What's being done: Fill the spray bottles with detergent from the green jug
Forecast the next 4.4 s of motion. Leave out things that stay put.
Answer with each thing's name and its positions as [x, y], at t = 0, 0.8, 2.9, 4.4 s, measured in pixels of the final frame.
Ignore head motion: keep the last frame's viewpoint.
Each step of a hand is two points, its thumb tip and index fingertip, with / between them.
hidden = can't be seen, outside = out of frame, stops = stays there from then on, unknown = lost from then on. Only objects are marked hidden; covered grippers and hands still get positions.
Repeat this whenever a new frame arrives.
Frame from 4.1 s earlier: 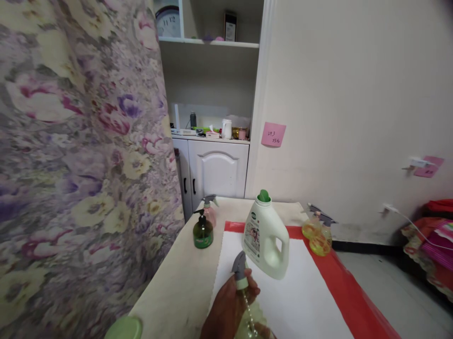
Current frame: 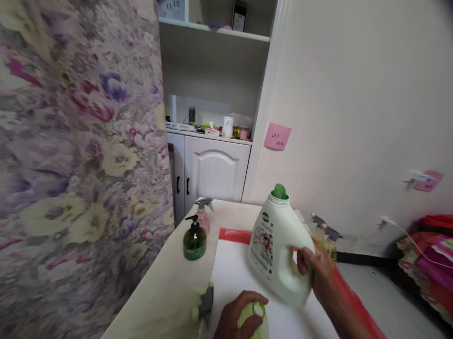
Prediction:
translucent yellow-green spray bottle: [253, 322] outside stops
pale green detergent jug: [280, 250] outside hidden outside
left hand: [259, 318]/[266, 306] [271, 321]/[275, 305] [274, 324]/[277, 311] [275, 324]/[277, 314]
right hand: [301, 247]/[305, 270] outside unknown

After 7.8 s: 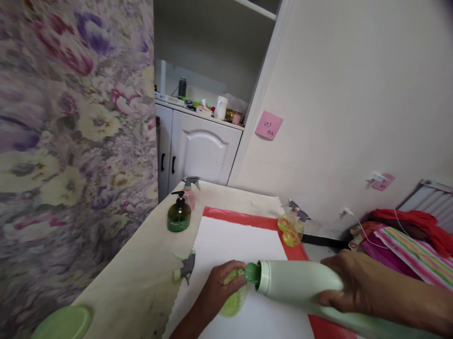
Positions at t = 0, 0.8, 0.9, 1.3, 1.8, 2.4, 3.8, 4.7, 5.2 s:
translucent yellow-green spray bottle: [233, 295] [234, 295] [233, 294] [233, 294] [233, 294] [234, 294] [233, 294] [233, 288] [233, 285]
pale green detergent jug: [311, 294] [312, 295] [313, 295] [313, 295] [313, 295] [313, 295] [310, 303] [241, 224] [240, 225]

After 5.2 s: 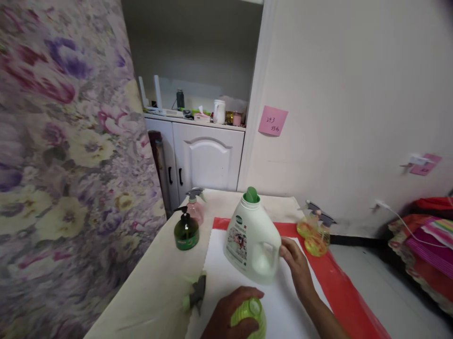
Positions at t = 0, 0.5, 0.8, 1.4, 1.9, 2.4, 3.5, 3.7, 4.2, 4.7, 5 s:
translucent yellow-green spray bottle: [249, 319] [248, 319] [248, 316] [249, 312] [251, 318] outside outside outside outside outside outside
grey trigger spray head with tube: [197, 293] [197, 293] [197, 293] [197, 293] [197, 293] [197, 293] [206, 291] [230, 288] [277, 317] [294, 317] [297, 325]
left hand: [252, 327]/[260, 297] outside/[246, 288] outside/[245, 289] [256, 333]/[242, 286] outside/[243, 288] outside/[290, 314] [199, 312]/[208, 296] [236, 314]/[230, 290] outside/[283, 307] outside/[301, 317] outside/[305, 329]
right hand: [283, 248]/[280, 243] outside/[282, 337] outside outside unknown

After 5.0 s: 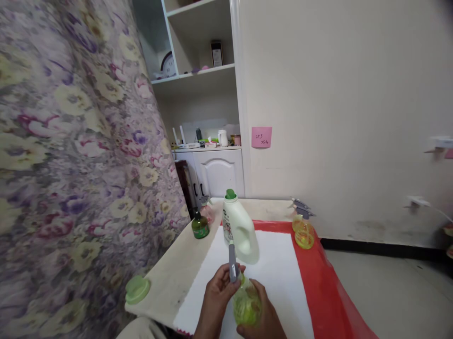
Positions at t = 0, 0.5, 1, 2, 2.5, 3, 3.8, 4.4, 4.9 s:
translucent yellow-green spray bottle: [247, 303] [246, 302] [248, 299] [250, 303] [255, 302] [250, 296] [248, 294] [247, 292] [250, 301]
grey trigger spray head with tube: [233, 263] [228, 260] [225, 257] [228, 253] [229, 256] [218, 256] [220, 256] [224, 258] [230, 261]
left hand: [241, 278]/[240, 267] [237, 273]/[236, 263] [235, 267]/[235, 258] [232, 267]/[238, 258] [233, 271]/[238, 261] [227, 269]/[230, 258] [226, 270]/[230, 258] [231, 272]/[233, 260] [238, 275]/[241, 263]
right hand: [244, 331]/[249, 282] [247, 331]/[249, 285] [249, 320]/[253, 279] [257, 294]/[247, 284] [261, 273]/[240, 280] [262, 278]/[244, 297] unknown

